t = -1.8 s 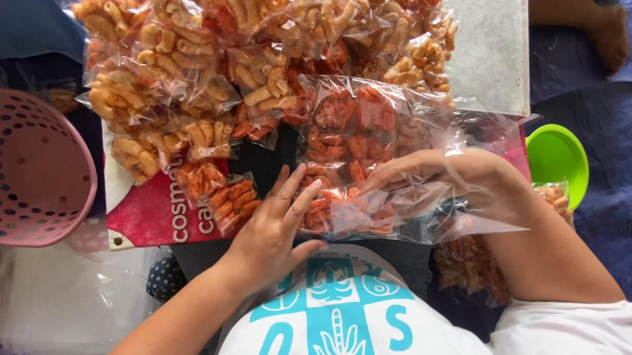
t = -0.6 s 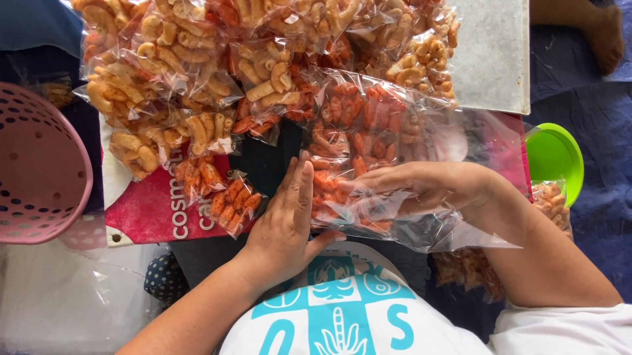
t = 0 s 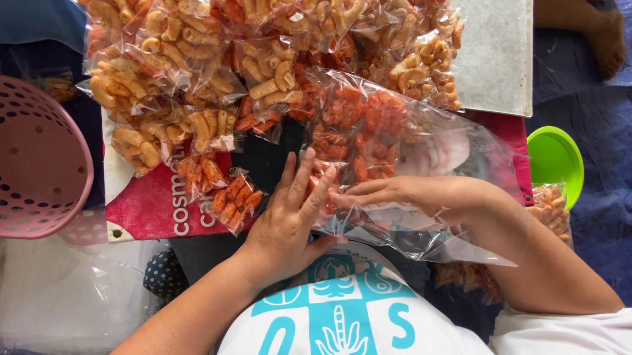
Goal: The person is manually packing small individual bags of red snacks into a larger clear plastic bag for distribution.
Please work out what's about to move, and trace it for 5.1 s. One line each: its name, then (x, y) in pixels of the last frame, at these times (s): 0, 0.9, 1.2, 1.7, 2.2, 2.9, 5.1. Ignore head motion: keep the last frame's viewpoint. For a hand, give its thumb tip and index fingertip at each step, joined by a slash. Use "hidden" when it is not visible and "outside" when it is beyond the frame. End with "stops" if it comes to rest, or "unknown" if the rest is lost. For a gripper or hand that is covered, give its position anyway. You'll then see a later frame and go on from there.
small red snack packet: hidden hidden outside outside outside outside (574, 221)
left hand: (343, 239)/(332, 174) (344, 236)/(338, 180) (345, 239)/(337, 179) (338, 241)/(330, 172) (331, 233)/(326, 177) (334, 209)/(327, 158) (311, 161)/(319, 129)
right hand: (386, 215)/(336, 204) (385, 215)/(368, 175) (402, 199)/(396, 153) (568, 197)/(541, 192) outside outside (568, 232)/(568, 208)

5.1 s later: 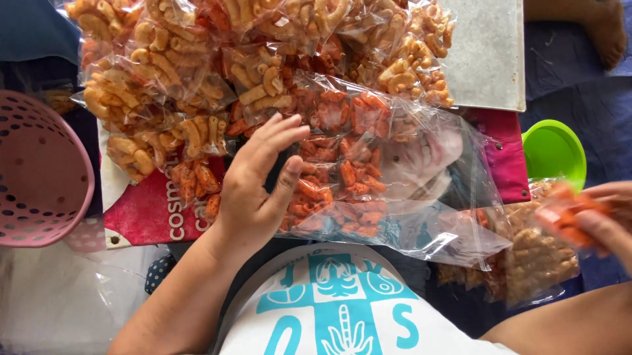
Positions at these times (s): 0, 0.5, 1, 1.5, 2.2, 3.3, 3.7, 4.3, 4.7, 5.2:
small red snack packet: (571, 215) (405, 199) (361, 205) (351, 210) (356, 221) stops
small red snack packet: hidden hidden hidden hidden hidden hidden outside (397, 168) (395, 172) (284, 151)
left hand: (298, 163)/(306, 130) (315, 207)/(326, 161) (316, 211)/(329, 160) (337, 224)/(342, 170) (366, 243)/(375, 188) (362, 245)/(370, 188) (321, 180)/(316, 139) (398, 187)/(384, 158) (392, 191)/(385, 161) (265, 157)/(266, 137)
right hand: (567, 226)/(566, 201) (431, 216)/(405, 179) (390, 222)/(373, 195) (383, 216)/(363, 204) (456, 220)/(430, 200) unknown

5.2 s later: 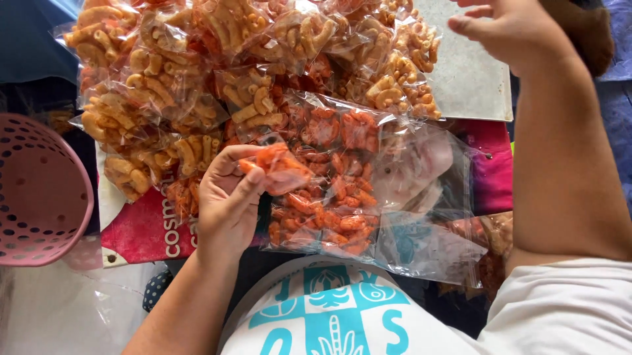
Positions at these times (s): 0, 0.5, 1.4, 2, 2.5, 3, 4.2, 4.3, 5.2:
large clear plastic bag: (375, 189) (375, 189) (375, 189) (375, 189) (375, 189) (377, 188) (380, 181) (381, 182) (382, 175)
small red snack packet: (278, 168) (262, 183) (139, 173) (216, 151) (320, 195) (583, 183) (374, 181) (378, 177) (339, 180)
bunch of yellow snack packets: (417, 43) (409, 35) (280, 52) (217, 123) stops
left hand: (260, 174)/(261, 154) (238, 186)/(242, 163) (103, 192)/(104, 154) (198, 157)/(198, 143) (291, 192)/(297, 173) (339, 230)/(331, 171) (366, 260)/(382, 222) (377, 260)/(400, 237) (388, 264)/(402, 219)
right hand: (448, 25)/(458, 1) (410, 42)/(405, 6) (288, 81)/(289, 17) (253, 84)/outside (353, 221)/(316, 219) (566, 195)/(557, 186) (395, 188)/(386, 151) (403, 199)/(394, 152) (367, 177)/(338, 171)

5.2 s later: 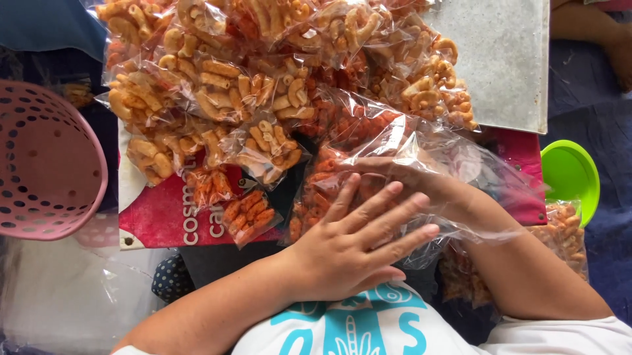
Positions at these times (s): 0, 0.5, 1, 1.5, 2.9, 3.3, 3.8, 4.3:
large clear plastic bag: (410, 177) (415, 180) (415, 181) (417, 180) (414, 191) stops
small red snack packet: (360, 177) (341, 167) hidden hidden (332, 170) stops
small red snack packet: (248, 216) (248, 216) (248, 216) (248, 216) (250, 218) (279, 209) (396, 239) (430, 236)
left hand: (407, 268)/(427, 224) (363, 234)/(348, 165) (365, 233)/(348, 164) (366, 236)/(346, 164) (237, 244)/(248, 223) (269, 232)/(255, 197) (378, 250)/(380, 214) (375, 251)/(383, 192)
right hand: (389, 177)/(357, 168) (366, 185)/(338, 161) (382, 205)/(351, 173) (383, 186)/(360, 152) (585, 207)/(572, 186) outside/(614, 242) (413, 270)/(442, 202) (462, 258)/(505, 209)

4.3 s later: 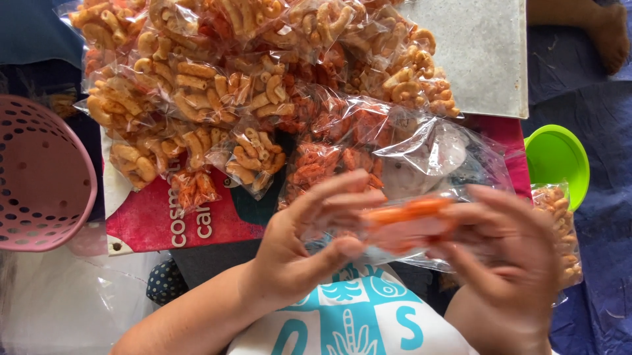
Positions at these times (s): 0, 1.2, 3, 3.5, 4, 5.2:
small red snack packet: (407, 223) (348, 121) (318, 115) stops
small red snack packet: hidden outside outside outside outside (367, 148)
left hand: (353, 241)/(360, 182) (322, 192)/(305, 142) (354, 182)/(339, 120) (321, 192)/(325, 150) (304, 192)/(310, 154) (367, 178)/(361, 149)
right hand: (447, 245)/(485, 193) (377, 169)/(351, 135) unknown

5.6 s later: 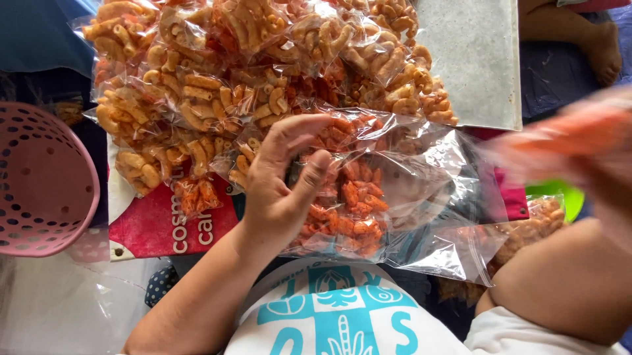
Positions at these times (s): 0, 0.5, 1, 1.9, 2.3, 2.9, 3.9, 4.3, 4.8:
large clear plastic bag: (395, 189) (398, 190) (397, 185) (400, 185) (394, 186) (391, 199) (395, 204) (394, 199) (392, 200)
small red snack packet: (563, 138) (461, 203) (378, 139) (368, 133) (362, 137) (369, 145) stops
gray metal tray: (472, 66) (472, 66) (472, 66) (472, 66) (472, 66) (472, 66) (479, 48) stops
left hand: (325, 159)/(323, 125) (341, 177)/(336, 126) (323, 176)/(314, 117) (361, 202)/(365, 149) (376, 209)/(377, 147) (374, 226)/(375, 165) (377, 224)/(377, 164) (379, 217)/(379, 157) (358, 203)/(354, 148)
right hand: (549, 153)/(539, 144) (479, 226)/(467, 205) (399, 166)/(396, 147) (391, 143)/(394, 117) (381, 153)/(384, 127) (410, 179)/(403, 144) (498, 98)/(486, 87) (495, 92)/(485, 79) (536, 167)/(532, 170)

